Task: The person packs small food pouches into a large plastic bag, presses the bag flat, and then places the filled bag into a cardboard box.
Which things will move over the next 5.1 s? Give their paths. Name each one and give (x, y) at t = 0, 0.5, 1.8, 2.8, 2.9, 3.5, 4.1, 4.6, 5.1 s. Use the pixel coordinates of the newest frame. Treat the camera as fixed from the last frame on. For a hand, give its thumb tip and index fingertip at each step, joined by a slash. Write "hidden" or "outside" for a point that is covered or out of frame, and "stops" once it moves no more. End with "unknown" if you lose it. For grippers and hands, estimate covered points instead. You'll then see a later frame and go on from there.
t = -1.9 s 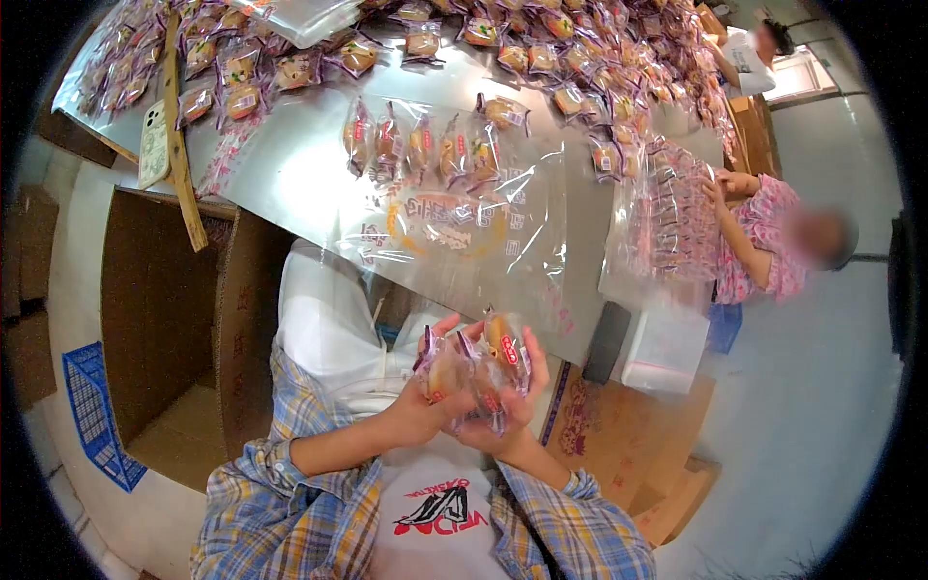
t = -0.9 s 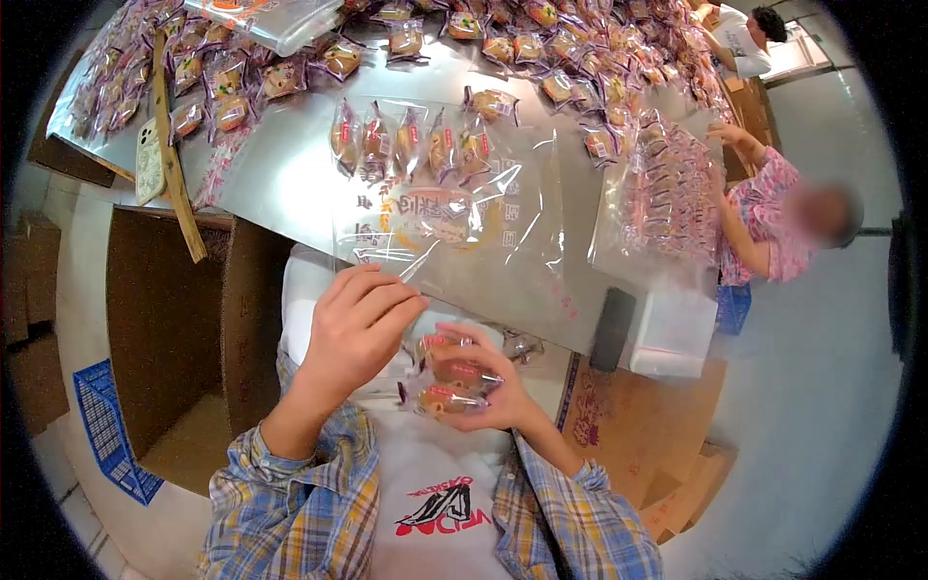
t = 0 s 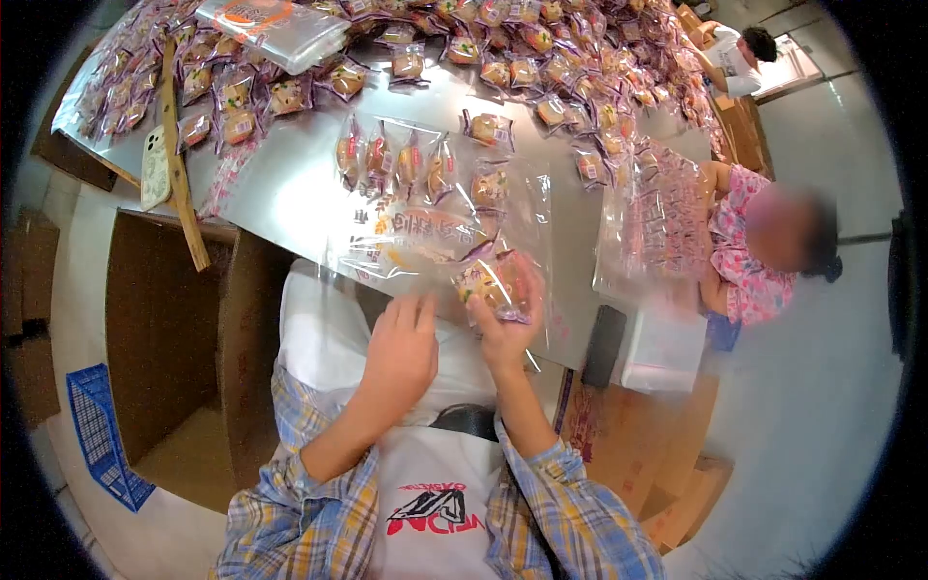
large clear printed plastic bag: (439, 232) (452, 234) (401, 219) stops
bunch of purple-edged cake pouches: (490, 286) (530, 291) (471, 169) (465, 167) (464, 168) (463, 165) (460, 161) stops
purple-edged cake pouch: (489, 187) (494, 189) (412, 156) (406, 152) (407, 151) (411, 148) (416, 145) hidden hidden
left hand: (426, 337)/(431, 297) (503, 236)/(524, 216) (414, 182)/(427, 155) (402, 175)/(409, 149) (401, 179)/(405, 153) (398, 182)/(404, 147) (402, 184)/(404, 149) (418, 185)/(425, 152) (444, 179)/(446, 141)
right hand: (472, 299)/(518, 259) (518, 296)/(554, 267) (441, 165)/(497, 150) (426, 170)/(483, 145) (425, 171)/(482, 145) (429, 170)/(484, 145) (423, 172)/(481, 142) (422, 177)/(468, 140) (441, 174)/(471, 149)

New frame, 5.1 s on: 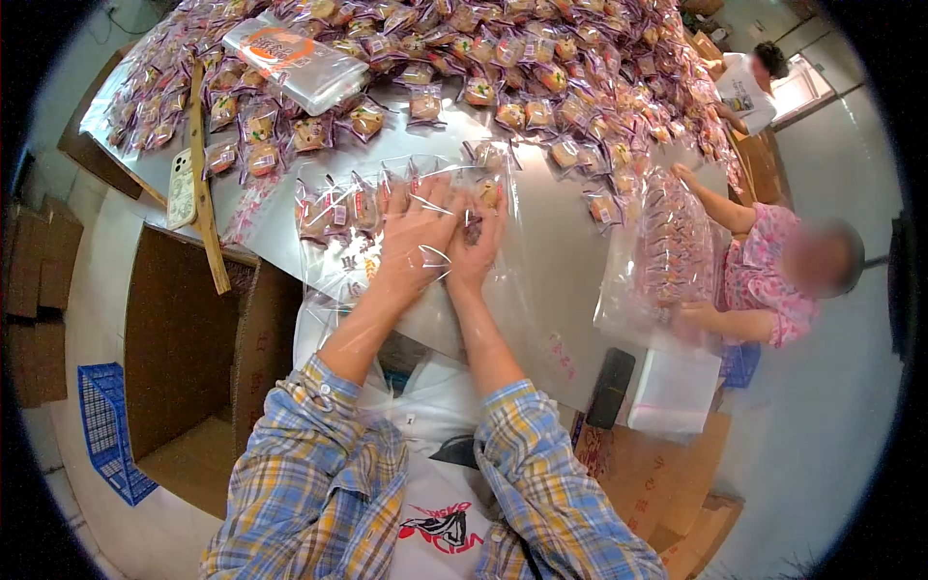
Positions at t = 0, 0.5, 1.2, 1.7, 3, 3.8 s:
bunch of purple-edged cake pouches: (476, 202) (478, 200) (464, 196) (456, 190) hidden hidden
left hand: (455, 223)/(458, 186) (455, 217)/(456, 185) (399, 262)/(370, 232) (434, 380)/(433, 367) (235, 537)/(202, 492) (399, 488)/(345, 491)
right hand: (453, 218)/(483, 194) (476, 218)/(492, 203) (465, 228)/(501, 197) (441, 297)/(455, 266) (487, 459)/(494, 430) (526, 424)/(532, 422)

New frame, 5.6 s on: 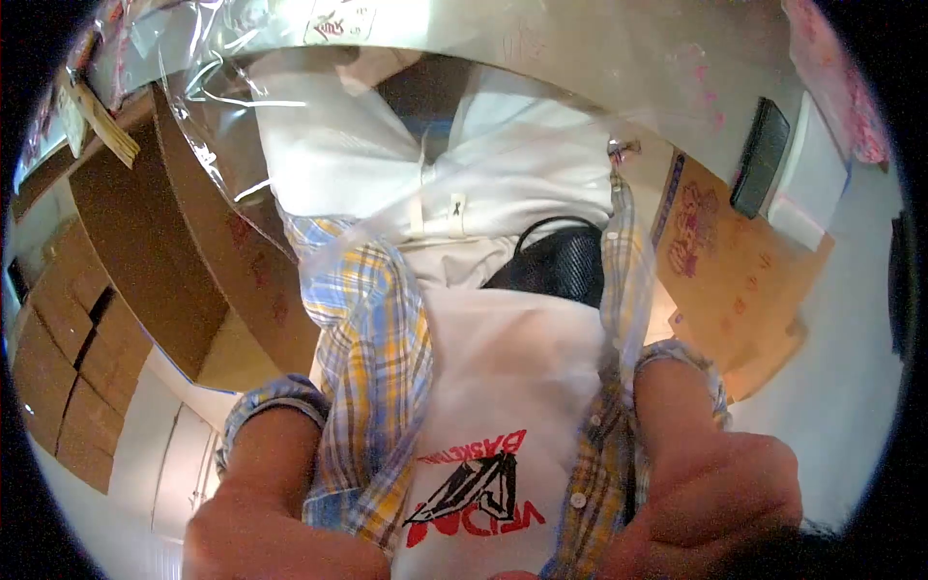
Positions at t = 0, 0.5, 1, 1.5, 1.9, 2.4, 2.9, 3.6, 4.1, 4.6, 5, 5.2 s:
large clear printed plastic bag: (362, 36) (362, 36) (362, 36) (362, 36) (362, 36) (362, 36) outside outside outside outside outside outside

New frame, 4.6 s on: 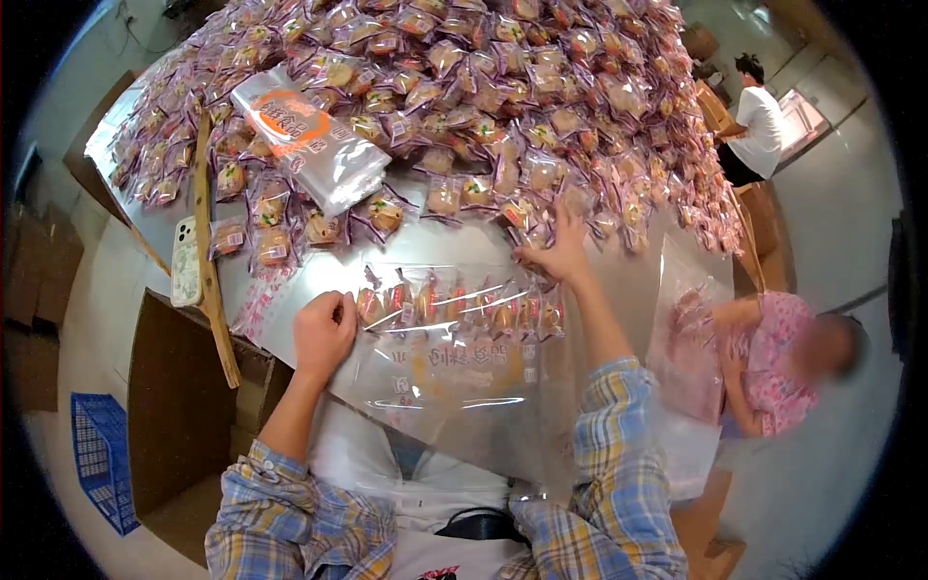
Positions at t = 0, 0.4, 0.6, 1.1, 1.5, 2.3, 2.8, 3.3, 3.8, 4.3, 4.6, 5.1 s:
large clear printed plastic bag: (464, 365) (461, 363) (461, 363) (456, 362) (454, 363) (454, 364) (449, 387) (458, 390) (459, 385) (461, 382) (459, 370) (459, 370)
bunch of purple-edged cake pouches: (577, 196) (541, 172) (533, 169) (526, 171) (528, 164) (613, 205) (558, 474) (454, 498) (463, 397) (479, 392) (478, 391) (425, 384)
left hand: (350, 297)/(340, 312) (350, 298)/(339, 314) (351, 298)/(340, 314) (352, 298)/(342, 312) (351, 299)/(343, 311) (352, 301)/(344, 311) (402, 418)/(393, 387) (404, 450)/(413, 437) (421, 458)/(425, 449) (359, 432)/(360, 427) (330, 336)/(327, 332) (341, 327)/(338, 325)
right hand: (517, 252)/(559, 196) (517, 219)/(550, 157) (507, 211)/(524, 145) (518, 196)/(506, 149) (523, 195)/(521, 149) (592, 222)/(640, 176) (540, 485)/(580, 429) (458, 525)/(454, 461) (464, 426)/(475, 379) (479, 410)/(478, 378) (484, 404)/(475, 381) (419, 402)/(420, 362)

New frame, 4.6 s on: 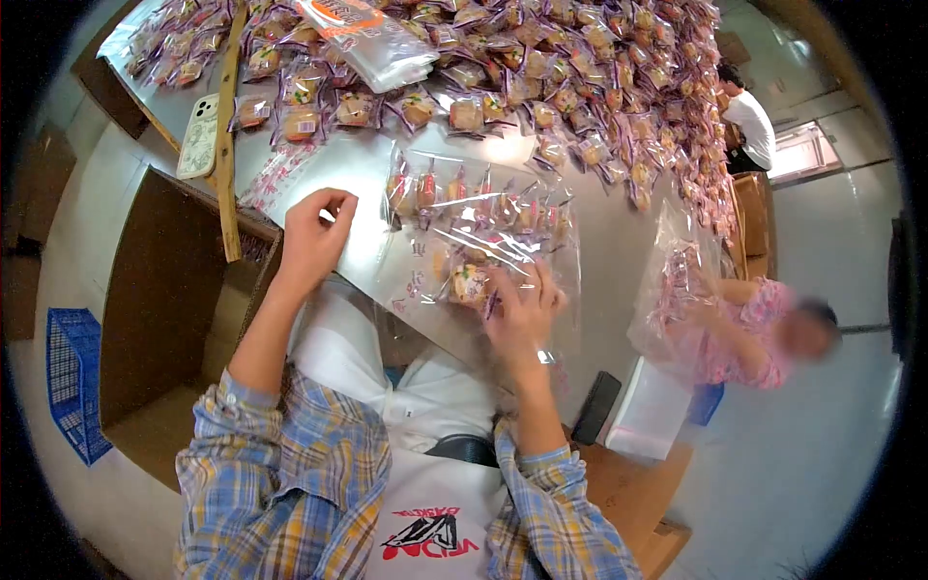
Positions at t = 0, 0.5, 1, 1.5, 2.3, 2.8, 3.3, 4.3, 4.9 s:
large clear printed plastic bag: (478, 261) (478, 261) (478, 261) (478, 261) (470, 276) (471, 278) (469, 275) stops
bunch of purple-edged cake pouches: (490, 283) (441, 265) (435, 265) (441, 262) (440, 273) (462, 273) (438, 282) (422, 270) (408, 267)
left hand: (352, 203)/(349, 201) (361, 202)/(357, 200) (362, 203)/(358, 203) (377, 254)/(360, 224) (392, 375)/(397, 362) (388, 372)/(390, 350) (384, 369)/(388, 351) (390, 374)/(398, 353) (390, 374)/(399, 358)
right hand: (493, 299)/(490, 270) (431, 285)/(439, 242) (407, 293)/(421, 242) (408, 289)/(414, 247) (398, 293)/(411, 261) (466, 293)/(490, 266) (424, 320)/(430, 279) (411, 290)/(427, 254) (381, 298)/(399, 268)

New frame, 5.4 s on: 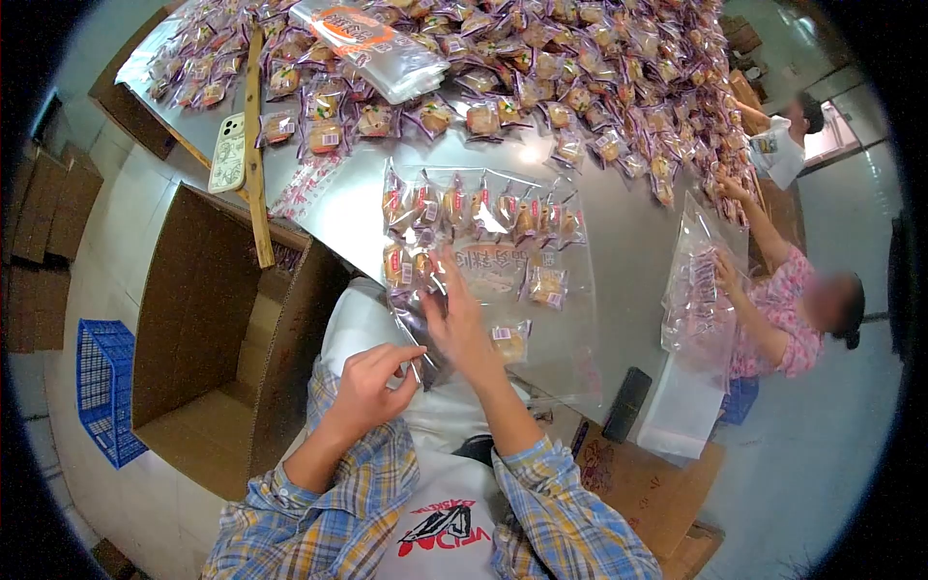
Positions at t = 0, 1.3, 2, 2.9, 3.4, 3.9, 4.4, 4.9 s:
bunch of purple-edged cake pouches: (426, 268) (450, 283) (448, 272) (450, 268) (444, 265) (440, 265) (432, 256) (428, 254)
left hand: (411, 368)/(420, 349) (372, 356)/(367, 331) (379, 358)/(380, 338) (462, 367)/(461, 331) (446, 299)/(447, 257) (446, 304)/(392, 273) (416, 280)/(373, 265) (419, 301)/(369, 278)
right hand: (424, 296)/(438, 253) (460, 330)/(484, 283) (459, 299)/(460, 271) (460, 301)/(477, 248) (491, 298)/(500, 257) (465, 291)/(494, 255) (462, 293)/(478, 259) (468, 286)/(484, 257)

